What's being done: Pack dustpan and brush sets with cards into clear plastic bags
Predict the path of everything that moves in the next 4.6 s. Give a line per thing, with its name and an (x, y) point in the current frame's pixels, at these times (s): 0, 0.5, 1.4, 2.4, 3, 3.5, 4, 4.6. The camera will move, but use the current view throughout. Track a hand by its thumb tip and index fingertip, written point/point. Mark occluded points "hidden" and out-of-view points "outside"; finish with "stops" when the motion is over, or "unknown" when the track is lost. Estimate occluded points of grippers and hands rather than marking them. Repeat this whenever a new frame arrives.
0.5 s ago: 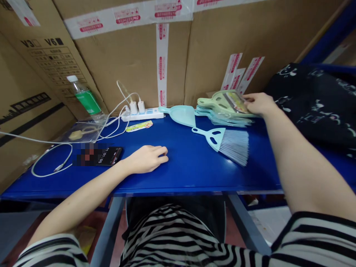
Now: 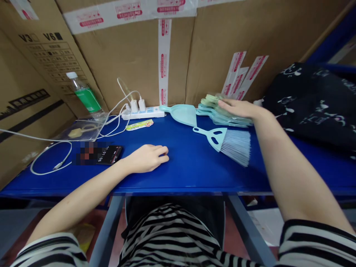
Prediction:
bagged green dustpan and brush set: hidden (224, 103) (233, 106) stops
light blue hand brush: (227, 141) (227, 141) (229, 145) (230, 144) (227, 140) (220, 138) (204, 143) (189, 148)
light blue dustpan: (184, 114) (184, 114) (184, 114) (185, 113) (173, 121) (172, 136) (181, 147) (186, 152)
left hand: (164, 159)/(164, 160) (163, 158)/(164, 160) (162, 154)/(164, 155) (178, 129)/(184, 124) (174, 133)/(176, 135) (169, 151)/(170, 153) (165, 148)/(169, 146) (156, 137)/(162, 139)

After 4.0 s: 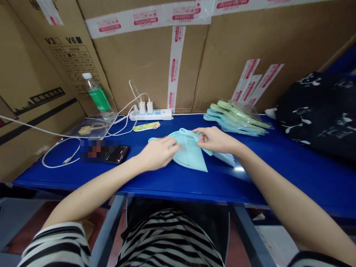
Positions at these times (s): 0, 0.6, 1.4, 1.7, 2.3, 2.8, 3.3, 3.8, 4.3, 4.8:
light blue hand brush: (214, 149) (201, 152) (193, 153) stops
light blue dustpan: (188, 151) (193, 157) (196, 158) stops
left hand: (172, 151)/(175, 150) (163, 139)/(169, 142) (169, 141)/(170, 147) (168, 142)/(172, 146) (171, 146)/(173, 149) (169, 147)/(173, 149) (170, 147)/(172, 150) (169, 148)/(172, 151) (169, 148)/(172, 150) (169, 147)/(172, 145)
right hand: (198, 144)/(189, 136) (189, 151)/(176, 142) (180, 155)/(168, 149) (183, 148)/(176, 138) (184, 149)/(178, 137) (184, 152)/(177, 137) stops

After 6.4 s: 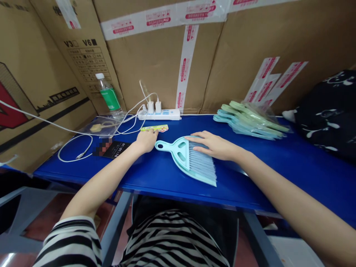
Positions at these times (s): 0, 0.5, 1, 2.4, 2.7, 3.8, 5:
yellow printed label card: (155, 128) (156, 129) (155, 130) (160, 125) (166, 129) (200, 153) (203, 155)
left hand: (152, 138)/(156, 132) (155, 138)/(162, 134) (157, 138)/(166, 134) (153, 135)/(160, 131) (159, 132)/(170, 123) (187, 162)/(199, 164) (184, 165)/(197, 167)
right hand: (192, 148)/(182, 140) (196, 144)/(187, 135) (196, 145)/(187, 136) (199, 143)/(189, 142) (199, 142)/(189, 142) (201, 137)/(192, 142) (204, 142)/(206, 142)

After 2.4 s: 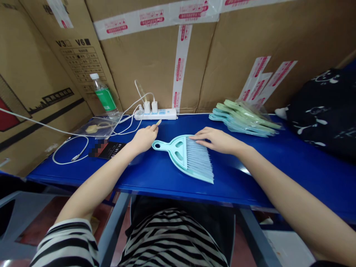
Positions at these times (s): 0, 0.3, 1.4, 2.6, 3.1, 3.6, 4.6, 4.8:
yellow printed label card: (156, 125) (162, 129) (195, 152) (199, 154) stops
left hand: (149, 135)/(157, 130) (155, 132)/(166, 123) (182, 161)/(195, 163) (180, 164)/(193, 165) (179, 164)/(191, 166) (179, 163)/(190, 165) (180, 164)/(189, 165) (180, 161)/(187, 161)
right hand: (195, 142)/(185, 141) (195, 141)/(185, 141) (196, 136)/(188, 141) (200, 141)/(202, 141) (198, 139)/(196, 138) (198, 139)/(195, 139) (199, 135)/(195, 139) (200, 135)/(195, 139)

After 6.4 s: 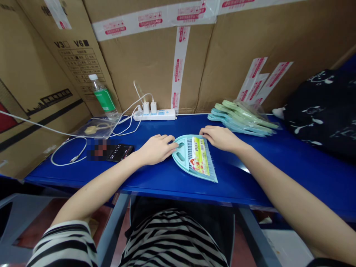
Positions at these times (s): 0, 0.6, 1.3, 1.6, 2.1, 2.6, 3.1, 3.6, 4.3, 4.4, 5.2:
light blue hand brush: (187, 154) (190, 152) (190, 152) (190, 152) (190, 152) (190, 152) (190, 152) (190, 152) (195, 149) stops
light blue dustpan: (190, 160) (192, 159) (192, 159) (192, 159) (192, 159) (192, 159) (192, 159) (192, 159) (197, 155) stops
yellow printed label card: (200, 155) (202, 154) (202, 154) (202, 154) (202, 154) (202, 154) (202, 154) (202, 154) (207, 151) stops
clear plastic bag: (99, 127) (99, 127) (99, 127) (99, 127) (98, 128) (97, 129) (100, 136) (138, 128) (151, 135) stops
left hand: (176, 150)/(175, 147) (153, 139)/(156, 140) (150, 142)/(153, 142) (135, 134)/(135, 135) (126, 136)/(119, 133) (123, 137)/(118, 133) (129, 132)/(128, 132) (149, 141)/(152, 144) (159, 148)/(152, 150) (163, 145)/(155, 147) (162, 142)/(157, 144)
right hand: (204, 134)/(199, 139) (204, 134)/(200, 138) (201, 134)/(199, 138) (203, 135)/(199, 138) (202, 135)/(199, 138) (202, 135)/(199, 138) (202, 135)/(199, 138) (202, 135)/(200, 138) (206, 130)/(203, 134) (206, 131)/(203, 135) (199, 136)/(196, 130)

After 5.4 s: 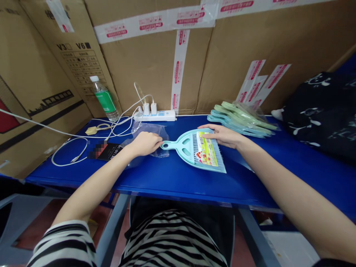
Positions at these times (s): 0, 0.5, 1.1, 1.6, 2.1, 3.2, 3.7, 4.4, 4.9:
light blue hand brush: (194, 148) (190, 147) (185, 146) (185, 142) (181, 147) (180, 146) (175, 149) (170, 147) (167, 145)
light blue dustpan: (196, 154) (193, 152) (188, 152) (188, 148) (184, 152) (183, 151) (179, 154) (173, 152) (170, 150)
yellow printed label card: (206, 149) (202, 148) (196, 147) (194, 144) (189, 148) (189, 147) (185, 150) (179, 149) (175, 149)
clear plastic bag: (150, 137) (153, 138) (154, 136) (154, 137) (155, 137) (157, 142) (159, 147) (164, 147) (164, 148)
left hand: (162, 143)/(156, 147) (167, 141)/(160, 145) (166, 141)/(160, 145) (167, 142)/(161, 147) (168, 141)/(162, 146) (141, 137)/(144, 132) (146, 136)/(153, 128) (141, 134)/(144, 133) (138, 135)/(143, 134)
right hand: (199, 136)/(195, 131) (198, 135)/(197, 129) (194, 136)/(194, 129) (195, 134)/(196, 127) (191, 137)/(191, 131) (191, 136)/(191, 129) (188, 136)/(186, 133) (186, 138)/(185, 134) (183, 143)/(182, 137)

